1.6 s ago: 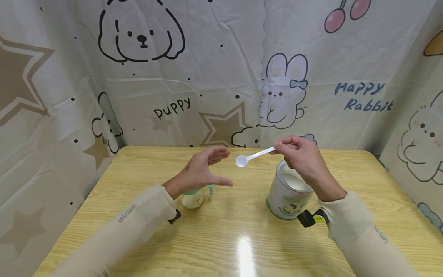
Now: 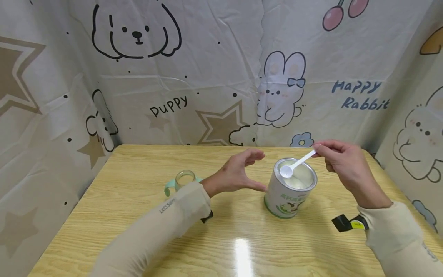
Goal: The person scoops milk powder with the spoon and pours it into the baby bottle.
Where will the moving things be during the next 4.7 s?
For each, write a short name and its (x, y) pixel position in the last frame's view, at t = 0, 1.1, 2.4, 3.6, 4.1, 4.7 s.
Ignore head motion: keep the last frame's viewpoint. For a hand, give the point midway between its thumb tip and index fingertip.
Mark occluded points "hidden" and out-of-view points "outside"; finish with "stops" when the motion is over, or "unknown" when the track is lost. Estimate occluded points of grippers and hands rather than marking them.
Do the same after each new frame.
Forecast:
white plastic measuring spoon: (298, 163) (301, 171) (289, 173) (301, 170) (302, 171) (303, 167)
left hand: (264, 171) (283, 175) (288, 178) (287, 177) unknown
right hand: (310, 146) (304, 160) (290, 164) (310, 158) (311, 159) (313, 155)

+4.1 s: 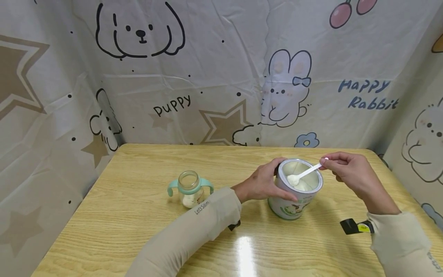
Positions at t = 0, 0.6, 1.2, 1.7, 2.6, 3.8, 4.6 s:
white plastic measuring spoon: (307, 172) (308, 168) (308, 163) (305, 159) (291, 158) (267, 155) (251, 156)
right hand: (317, 159) (319, 156) (320, 151) (318, 148) (303, 148) (281, 144) (265, 144)

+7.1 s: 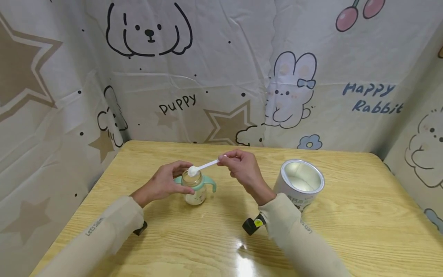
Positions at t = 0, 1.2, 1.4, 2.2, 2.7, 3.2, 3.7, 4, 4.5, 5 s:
white plastic measuring spoon: (206, 165) (204, 172) (204, 172) (216, 160) (235, 155) (255, 151) (272, 151) (283, 153) (301, 156) (316, 164)
left hand: (194, 177) (194, 178) (195, 177) (202, 166) (216, 160) (228, 159) (242, 162) (249, 165) (264, 170) (275, 175)
right hand: (220, 158) (216, 169) (217, 168) (230, 154) (249, 146) (269, 142) (286, 142) (297, 144) (315, 145) (324, 149)

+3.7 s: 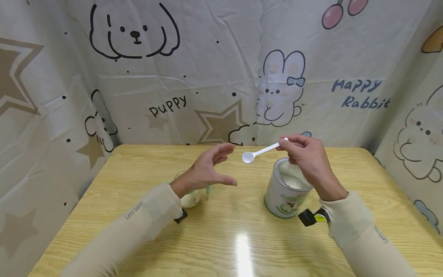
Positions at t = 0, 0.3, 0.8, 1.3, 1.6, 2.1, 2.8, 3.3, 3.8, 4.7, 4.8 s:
white plastic measuring spoon: (263, 151) (274, 152) (292, 154) (307, 162) (306, 166) (303, 173) (297, 170) (288, 170) (289, 170) (303, 166) (303, 165)
left hand: (234, 163) (241, 165) (256, 170) (267, 174) (272, 173) (279, 172) (284, 172) stops
right hand: (277, 141) (288, 143) (306, 143) (314, 147) (311, 152) (306, 160) (295, 164) (288, 166) (291, 158) (313, 154) (313, 152)

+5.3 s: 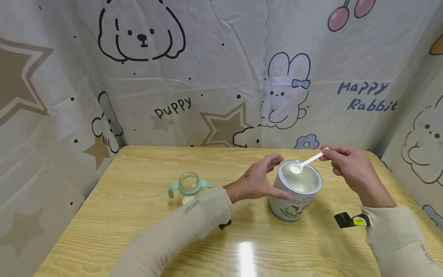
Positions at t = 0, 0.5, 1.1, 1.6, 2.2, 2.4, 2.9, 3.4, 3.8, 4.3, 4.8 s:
white plastic measuring spoon: (309, 162) (301, 157) (289, 154) (274, 152) (262, 153) (258, 154) (246, 156) (236, 156) (229, 158) (221, 160) (213, 162)
left hand: (284, 174) (270, 172) (255, 165) (245, 165) (235, 166) (232, 166) (218, 166) (209, 166) (200, 168) (194, 176) (193, 180)
right hand: (317, 150) (310, 146) (299, 143) (286, 140) (273, 142) (269, 143) (258, 145) (250, 146) (244, 147) (235, 149) (226, 150)

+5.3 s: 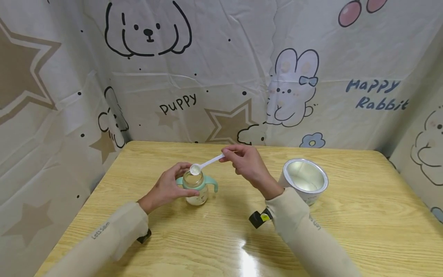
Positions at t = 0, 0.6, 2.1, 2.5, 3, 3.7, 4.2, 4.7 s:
white plastic measuring spoon: (209, 162) (208, 168) (231, 158) (244, 154) (259, 151) (282, 149) (298, 154) (315, 161)
left hand: (197, 178) (197, 178) (205, 170) (210, 168) (221, 165) (240, 167) (257, 174) (274, 177)
right hand: (221, 152) (222, 163) (246, 148) (259, 146) (275, 143) (300, 143) (317, 147) (332, 153)

